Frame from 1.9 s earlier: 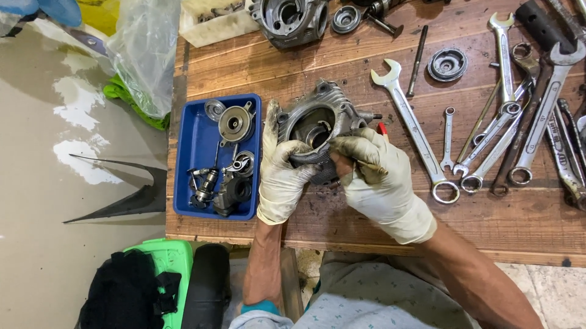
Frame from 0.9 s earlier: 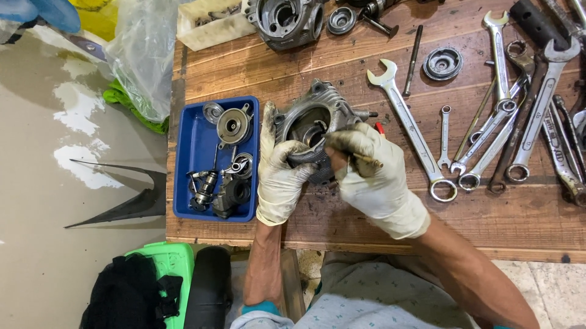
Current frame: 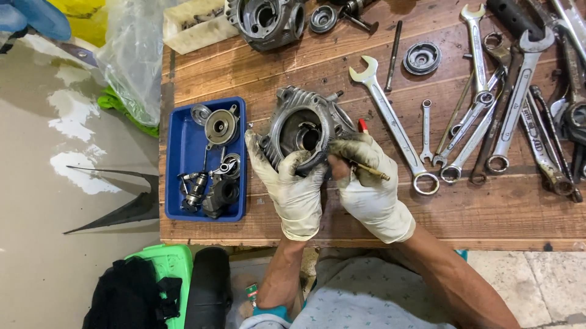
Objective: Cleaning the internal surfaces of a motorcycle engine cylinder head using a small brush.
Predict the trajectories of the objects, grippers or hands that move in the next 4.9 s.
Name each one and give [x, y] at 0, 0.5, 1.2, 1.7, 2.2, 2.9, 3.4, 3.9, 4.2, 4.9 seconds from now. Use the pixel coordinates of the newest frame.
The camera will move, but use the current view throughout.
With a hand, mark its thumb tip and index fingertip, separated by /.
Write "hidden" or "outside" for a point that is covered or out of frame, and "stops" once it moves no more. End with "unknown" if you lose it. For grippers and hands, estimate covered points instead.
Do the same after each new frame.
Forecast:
grey finned cylinder head: [305, 130] [306, 131] [307, 131] [308, 130] [308, 130] [306, 130] [297, 123] [288, 117] [282, 113] [282, 115]
thin metal scraping pick: [363, 167] [358, 174] [353, 174] [348, 191] [347, 193] [348, 192] [366, 158] [337, 147] [305, 134] [317, 133]
left hand: [318, 153]/[304, 154] [322, 156]/[308, 154] [319, 154]/[308, 153] [320, 158]/[309, 154] [317, 159]/[309, 154] [315, 158]/[308, 153] [301, 142]/[283, 130] stops
right hand: [330, 151]/[335, 148] [319, 155]/[335, 141] [324, 164]/[324, 161] [323, 171]/[323, 168] [332, 198]/[329, 170] [323, 197]/[329, 166] [330, 143]/[336, 133] [298, 138]/[303, 125] [285, 131]/[280, 128] [288, 123]/[290, 122]

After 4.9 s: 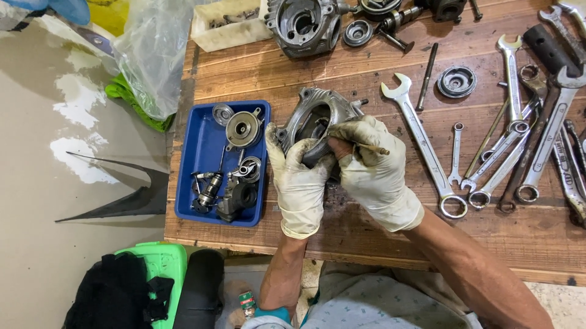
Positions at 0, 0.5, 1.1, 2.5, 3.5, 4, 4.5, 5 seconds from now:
thin metal scraping pick: [361, 145] [350, 149] [356, 152] [356, 151] [346, 168] [343, 164] [349, 167] [354, 173]
right hand: [330, 133]/[334, 132] [329, 139]/[325, 143] [330, 137]/[334, 136] [336, 145]/[334, 152] [334, 150]/[330, 156] [341, 160]/[332, 158] stops

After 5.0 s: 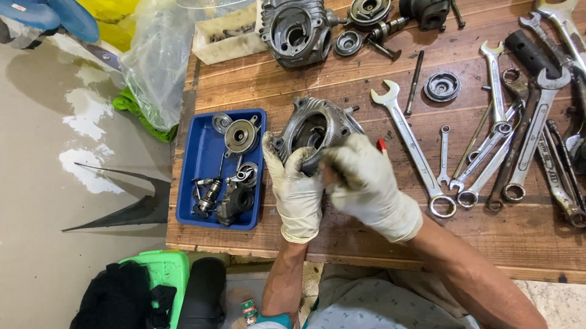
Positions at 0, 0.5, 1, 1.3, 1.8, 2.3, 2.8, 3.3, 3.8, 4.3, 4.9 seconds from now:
thin metal scraping pick: [339, 174] [336, 179] [334, 178] [352, 157] [391, 135] [415, 127] [436, 120] stops
small wooden brush with red tip: [384, 150] [384, 150] [384, 150] [384, 150] [384, 150] [384, 150] [390, 165] [351, 168] [353, 186] [394, 155] [395, 111]
left hand: [323, 159]/[309, 148] [316, 161]/[309, 148] [317, 158]/[309, 149] [320, 160]/[309, 148] [301, 154]/[304, 150] [318, 165]/[306, 145] stops
right hand: [330, 162]/[321, 164] [321, 163]/[318, 166] [325, 181]/[322, 168] [347, 153]/[339, 150] [353, 123]/[355, 121] [434, 144]/[445, 147] [393, 183]/[387, 181] [364, 139]/[334, 121] [333, 183]/[333, 169] [362, 163]/[363, 151] [359, 119]/[368, 113]

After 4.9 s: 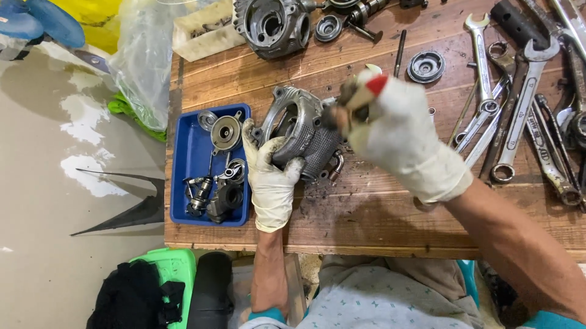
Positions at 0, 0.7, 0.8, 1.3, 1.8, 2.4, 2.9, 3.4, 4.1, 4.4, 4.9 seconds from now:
grey finned cylinder head: [300, 133] [301, 133] [302, 134] [314, 137] [314, 137] [313, 133] stops
thin metal scraping pick: [418, 104] [418, 104] [418, 104] [418, 104] [418, 104] [418, 104] [390, 128] [359, 156] [373, 150] [363, 150] [357, 158]
small wooden brush with red tip: [355, 101] [377, 137] [373, 136] [371, 117] [410, 143] [372, 128] stops
left hand: [303, 157]/[284, 138] [304, 159]/[284, 138] [306, 160]/[285, 139] [320, 172]/[286, 143] [321, 169]/[301, 125] [330, 162]/[302, 130] [332, 162]/[302, 127] [331, 164]/[302, 128] [332, 165]/[303, 130] [330, 165]/[302, 131] [327, 160]/[307, 132]
right hand: [333, 109]/[339, 103] [349, 145]/[354, 140] [347, 147]/[352, 141] [358, 129]/[360, 124] [396, 126]/[416, 117] [423, 119]/[429, 112] [411, 109]/[419, 109] [366, 145]/[371, 132] [349, 144]/[365, 138] [343, 139]/[351, 137] [339, 146]/[341, 145]

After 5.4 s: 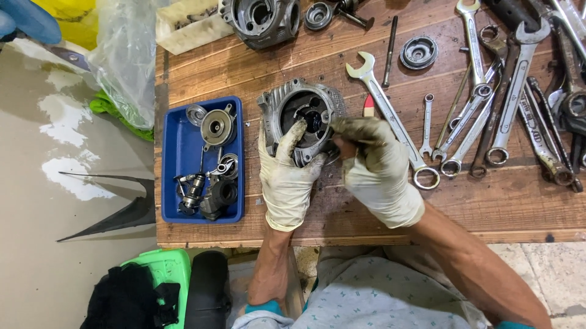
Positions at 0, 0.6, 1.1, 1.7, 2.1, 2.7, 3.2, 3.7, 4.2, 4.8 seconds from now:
thin metal scraping pick: [355, 143] [351, 149] [351, 151] [351, 155] [347, 158] [376, 146] [357, 161] [357, 164] [377, 156] [378, 159]
left hand: [322, 151]/[300, 123] [322, 153]/[300, 124] [323, 152]/[301, 125] [323, 153]/[301, 125] [322, 153]/[301, 125] [312, 154]/[299, 119] [308, 150]/[299, 121] [309, 149]/[298, 120] [308, 143]/[299, 120] [315, 149]/[298, 124]
right hand: [334, 136]/[336, 132] [333, 138]/[333, 136] [332, 137]/[331, 137] [336, 136]/[334, 140] [332, 144]/[327, 144] [348, 138]/[351, 135] [347, 146]/[345, 147] [340, 155]/[337, 152] [354, 141]/[358, 139] [360, 144]/[363, 144]

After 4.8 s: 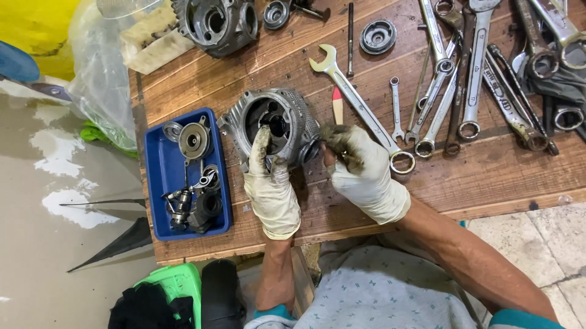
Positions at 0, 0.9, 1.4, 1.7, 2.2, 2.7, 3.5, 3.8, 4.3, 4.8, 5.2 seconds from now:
grey finned cylinder head: [273, 128] [270, 126] [269, 126] [267, 135] [277, 135] [281, 124] [286, 113] stops
thin metal scraping pick: [342, 153] [336, 157] [326, 160] [344, 142] [335, 153] [326, 157] [326, 147] [328, 137] [355, 123] [352, 121] [348, 115]
left hand: [280, 151]/[262, 128] [284, 153]/[271, 137] [286, 151]/[273, 136] [270, 177]/[226, 129] [286, 119]/[280, 81] [287, 83]/[287, 79] [290, 67]/[285, 66] [291, 67]/[284, 67] [290, 70]/[282, 72] [291, 70]/[281, 73] [291, 72]/[275, 75]
right hand: [325, 140]/[327, 139] [317, 144]/[322, 145] [318, 152]/[310, 149] [322, 139]/[324, 140] [312, 149]/[316, 145] [318, 151]/[312, 148] [317, 138]/[312, 134] [320, 137]/[316, 130] [322, 124]/[330, 121] [321, 113]/[328, 110] [318, 115]/[326, 111]

